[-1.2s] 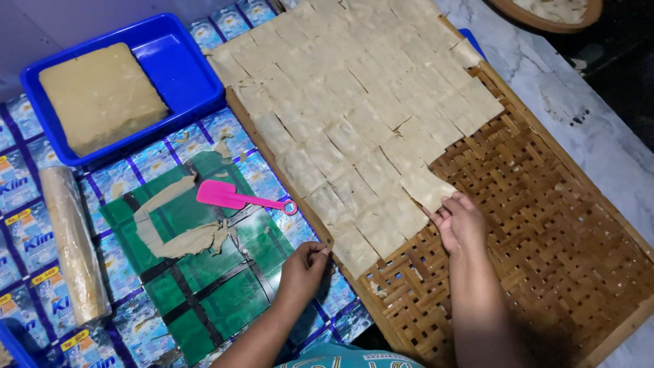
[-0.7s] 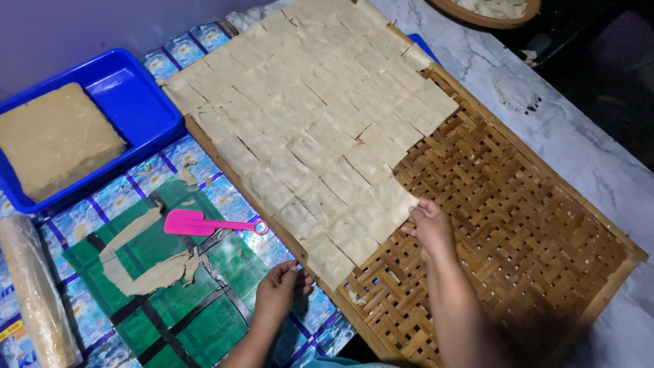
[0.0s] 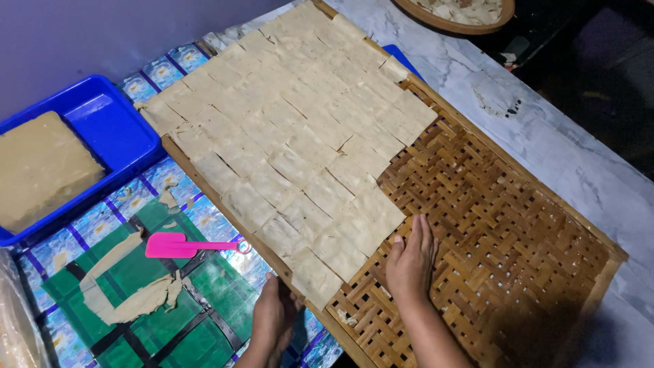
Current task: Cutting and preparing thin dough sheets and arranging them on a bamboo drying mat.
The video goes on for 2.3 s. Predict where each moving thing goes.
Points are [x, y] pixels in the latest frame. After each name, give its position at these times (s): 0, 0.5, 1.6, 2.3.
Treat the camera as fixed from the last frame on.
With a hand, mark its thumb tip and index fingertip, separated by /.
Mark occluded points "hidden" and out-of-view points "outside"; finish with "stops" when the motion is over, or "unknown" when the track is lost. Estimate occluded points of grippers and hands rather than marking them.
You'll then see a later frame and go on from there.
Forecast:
woven bamboo drying mat: [376, 191] [375, 185] [368, 171] [359, 169]
left hand: [268, 274]/[294, 277] [278, 265]/[293, 262] [278, 235]/[282, 246] [254, 294]/[256, 275]
right hand: [400, 239]/[419, 218] [397, 235]/[410, 214] [379, 213]/[387, 194] [363, 208]/[376, 189]

